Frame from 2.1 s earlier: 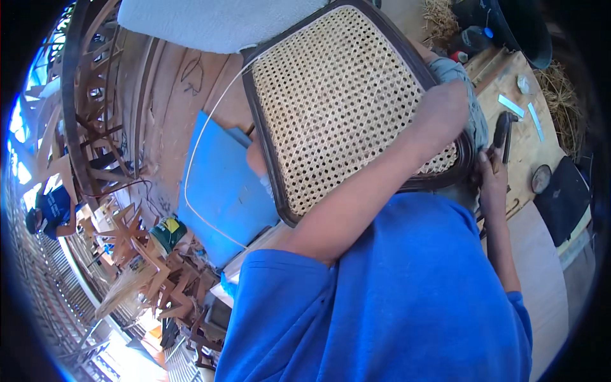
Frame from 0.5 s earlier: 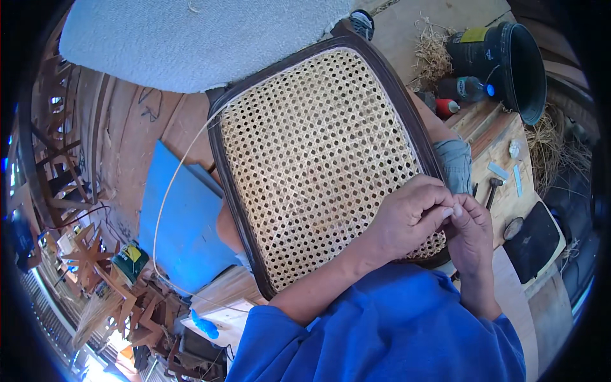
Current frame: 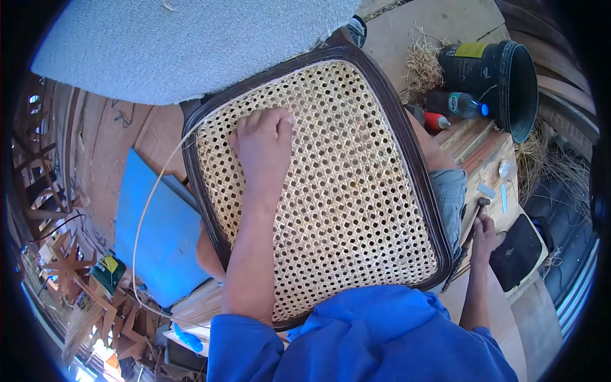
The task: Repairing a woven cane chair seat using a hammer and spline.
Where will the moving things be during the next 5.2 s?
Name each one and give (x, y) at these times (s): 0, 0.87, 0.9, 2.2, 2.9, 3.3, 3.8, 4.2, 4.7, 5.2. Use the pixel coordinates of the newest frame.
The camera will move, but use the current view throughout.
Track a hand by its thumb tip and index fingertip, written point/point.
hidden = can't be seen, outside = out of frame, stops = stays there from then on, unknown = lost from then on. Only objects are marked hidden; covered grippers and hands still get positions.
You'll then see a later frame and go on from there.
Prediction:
metal hammer with dark grip: (470, 239) (474, 229) (474, 229) (475, 227) (474, 228) (474, 227) (484, 246) (411, 143) (349, 121) (350, 112)
left hand: (283, 116)/(283, 116) (282, 74)/(284, 73) (282, 74)/(284, 73) (280, 75)/(282, 73) (280, 74)/(280, 73) (282, 74)/(282, 74) (285, 74)/(285, 75) (288, 73)/(288, 72) stops
right hand: (479, 219)/(480, 215) (470, 226)/(474, 223) (470, 226)/(475, 223) (467, 226)/(473, 223) (466, 227)/(472, 224) (466, 226)/(472, 224) (489, 224)/(488, 223) (416, 169)/(411, 165) (346, 126)/(354, 134) (347, 122)/(353, 120)

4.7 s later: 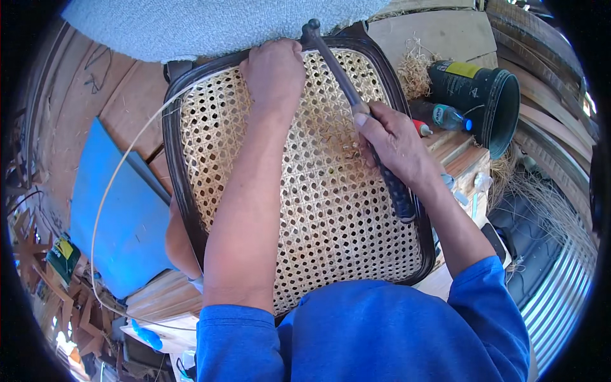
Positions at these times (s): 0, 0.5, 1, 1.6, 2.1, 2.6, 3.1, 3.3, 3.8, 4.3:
left hand: (293, 52)/(293, 52) (294, 52)/(294, 52) (291, 54)/(293, 51) (277, 58)/(281, 44) (280, 54)/(282, 45) (280, 52)/(283, 44) (280, 53)/(282, 44) (282, 53)/(283, 44) (281, 52)/(283, 45) (277, 55)/(279, 40)
right hand: (355, 118)/(357, 128) (357, 114)/(359, 113) (356, 112)/(358, 116) (357, 114)/(359, 118) (355, 118)/(357, 119) (354, 116)/(356, 114) (352, 118)/(355, 115) (350, 121)/(354, 117) stops

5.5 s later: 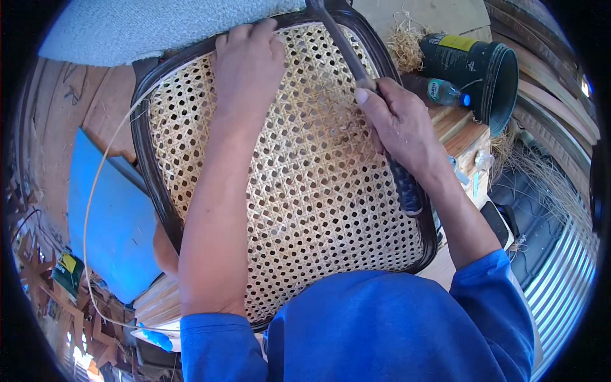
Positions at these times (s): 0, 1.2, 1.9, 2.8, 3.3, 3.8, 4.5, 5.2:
metal hammer with dark grip: (368, 90) (366, 93) (371, 84) (361, 89) (349, 85) (350, 87) (380, 80) (387, 87)
left hand: (268, 40)/(263, 21) (327, 76)/(295, 44) (317, 67)/(290, 39) (315, 65)/(290, 40) (303, 66)/(288, 43) (295, 68)/(285, 43) (331, 67)/(310, 38) (330, 63)/(312, 29)
right hand: (361, 91)/(367, 102) (361, 94)/(372, 107) (364, 94)/(372, 100) (350, 88)/(358, 88) (343, 89)/(353, 91) (343, 87)/(356, 90) (370, 85)/(376, 87) (379, 89)/(382, 90)

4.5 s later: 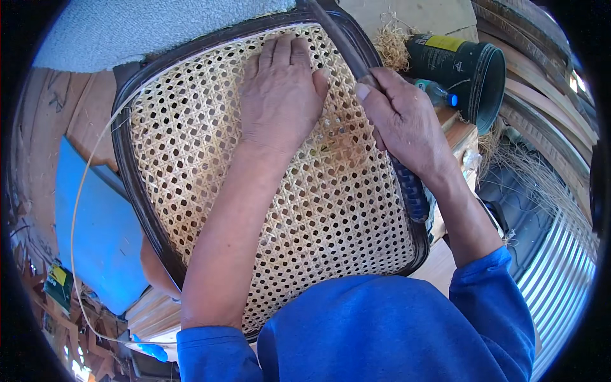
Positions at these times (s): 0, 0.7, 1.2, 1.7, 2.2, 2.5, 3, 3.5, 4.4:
metal hammer with dark grip: (369, 84) (377, 91) (371, 90) (379, 85) (369, 91) (374, 93) (396, 92) (391, 89) (384, 86)
left hand: (319, 70)/(297, 40) (318, 67)/(300, 31) (317, 66)/(300, 31) (319, 65)/(301, 30) (319, 65)/(299, 31) (319, 63)/(300, 30) (308, 48)/(307, 26) (305, 47)/(304, 24) (295, 45)/(299, 24)
right hand: (360, 89)/(365, 91) (369, 93)/(371, 93) (367, 92)/(371, 91) (370, 91)/(375, 93) (362, 95)/(370, 97) (370, 94)/(376, 99) (392, 95)/(393, 104) (386, 91)/(390, 99) (376, 88)/(382, 94)

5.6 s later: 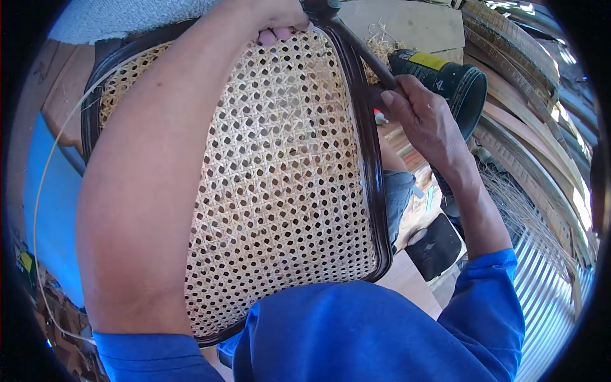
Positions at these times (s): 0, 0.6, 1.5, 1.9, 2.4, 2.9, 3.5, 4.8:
metal hammer with dark grip: (393, 86) (391, 88) (410, 208) (392, 213) (383, 213) (384, 205) (419, 140) (398, 107)
woven cane chair seat with dark frame: (243, 167) (241, 170) (251, 167) (251, 178) (252, 199) (257, 201) (247, 170) (242, 165)
left hand: (300, 28)/(286, 36) (300, 26)/(285, 33) (320, 47)/(290, 20) (334, 148)/(320, 98) (321, 219)/(298, 171) (318, 224)/(297, 179) (347, 86)/(322, 43) (344, 95)/(328, 53)
right hand: (387, 96)/(392, 94) (382, 99)/(390, 98) (407, 211)/(402, 210) (386, 214)/(389, 210) (379, 214)/(387, 210) (381, 208)/(386, 204) (411, 151)/(416, 141) (390, 118)/(397, 109)

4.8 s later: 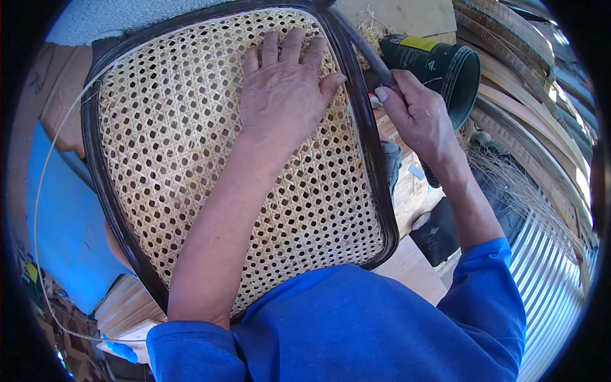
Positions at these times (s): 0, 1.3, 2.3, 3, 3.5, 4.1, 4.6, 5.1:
metal hammer with dark grip: (388, 82) (406, 160) (398, 173) (396, 175) (398, 173) (402, 191) (405, 200) (402, 207)
woven cane chair seat with dark frame: (237, 148) (251, 180) (254, 179) (256, 179) (257, 180) (262, 182) (262, 185) (269, 193)
left hand: (334, 74)/(315, 36) (365, 177)/(348, 131) (363, 179)/(347, 140) (364, 180)/(345, 139) (364, 181)/(344, 141) (362, 182)/(346, 139) (350, 204)/(338, 163) (361, 196)/(352, 161)
right hand: (380, 92)/(387, 85) (401, 168)/(404, 159) (394, 183)/(401, 174) (394, 186)/(400, 179) (392, 186)/(398, 176) (399, 203)/(400, 193) (399, 212)/(402, 203) (399, 217)/(400, 204)

